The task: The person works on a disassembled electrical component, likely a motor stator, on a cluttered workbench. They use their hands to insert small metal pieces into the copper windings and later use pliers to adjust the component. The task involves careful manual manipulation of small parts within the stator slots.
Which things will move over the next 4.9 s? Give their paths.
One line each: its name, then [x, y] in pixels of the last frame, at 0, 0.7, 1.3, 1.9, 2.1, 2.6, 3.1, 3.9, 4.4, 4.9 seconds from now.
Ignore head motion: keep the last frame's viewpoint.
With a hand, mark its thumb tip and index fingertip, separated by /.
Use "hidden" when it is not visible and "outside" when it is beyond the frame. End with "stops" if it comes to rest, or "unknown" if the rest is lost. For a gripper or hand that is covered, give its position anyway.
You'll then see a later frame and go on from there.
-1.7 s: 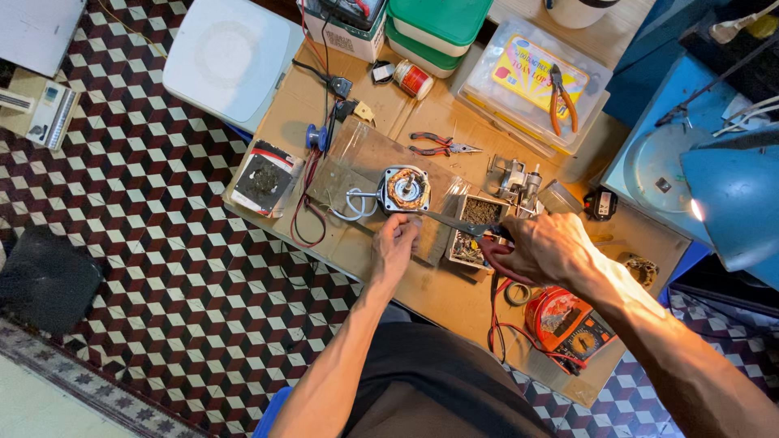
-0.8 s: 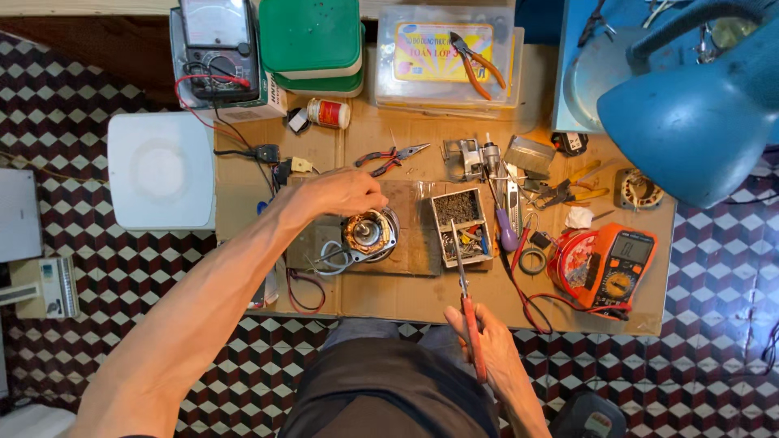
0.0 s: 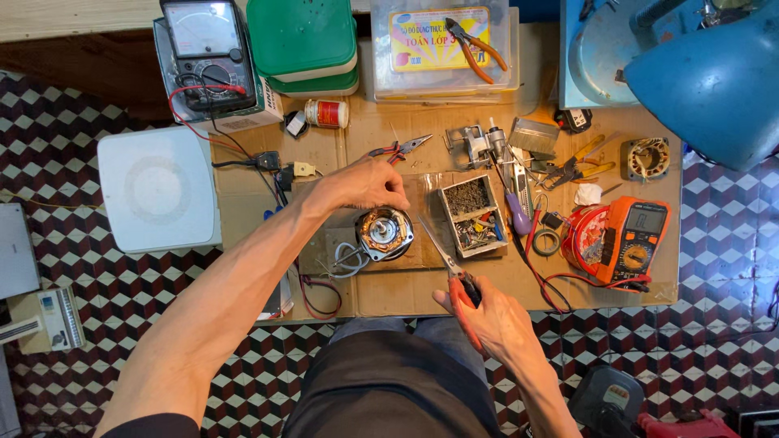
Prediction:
red-handled scissors: [456, 274] [445, 265] [434, 258] [431, 258] [437, 253] [505, 216] [493, 213] [505, 220] stops
motor stator with copper windings and shaft: [385, 231] [385, 231] [385, 231] [385, 231] [385, 231] [385, 231] [378, 229] [384, 236] [377, 223] [494, 190]
left hand: [404, 207]/[396, 202] [405, 210]/[397, 203] [401, 208]/[394, 201] [404, 208]/[393, 196] [412, 195]/[398, 185] [344, 220]/[347, 173] [386, 259]/[370, 203] [391, 257]/[375, 199] [400, 251]/[352, 179] [526, 232]/[479, 149]
right hand: [439, 293]/[465, 291] [431, 290]/[464, 285] [419, 277]/[459, 274] [416, 280]/[457, 284] [421, 275]/[454, 275] [492, 244]/[520, 241] [450, 253]/[462, 239] [411, 255]/[409, 233] [425, 232]/[408, 217] [528, 169]/[486, 162]

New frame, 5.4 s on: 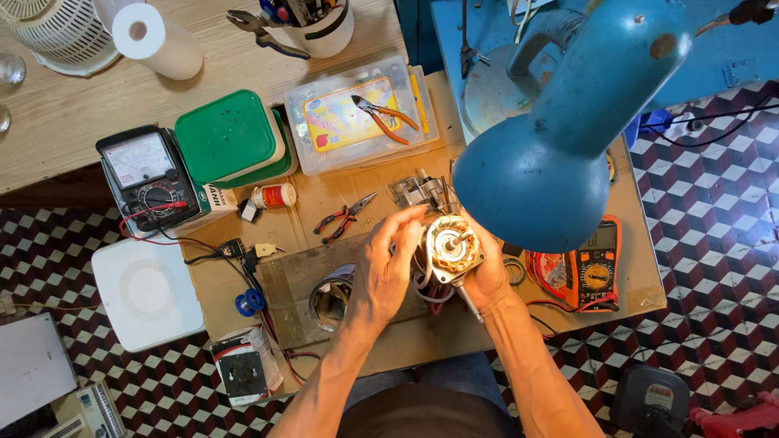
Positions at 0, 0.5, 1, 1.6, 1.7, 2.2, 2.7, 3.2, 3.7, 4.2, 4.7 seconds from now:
left hand: [414, 225]/[422, 209] [423, 211]/[434, 205] [445, 231]/[448, 213] [454, 235]/[452, 215] [451, 235]/[450, 214] [429, 220]/[446, 211] [440, 233]/[438, 210] [438, 232]/[438, 214] [440, 235]/[444, 214] [433, 232]/[435, 211] [437, 230]/[439, 210]
right hand: [471, 214]/[446, 212] [481, 213]/[445, 211] [498, 221]/[464, 218] [491, 220]/[464, 211] [491, 220]/[464, 212] [493, 213]/[460, 215] [490, 215]/[458, 218] [489, 222]/[462, 221] [498, 223]/[471, 221] [476, 216]/[457, 215] [488, 216]/[462, 217]

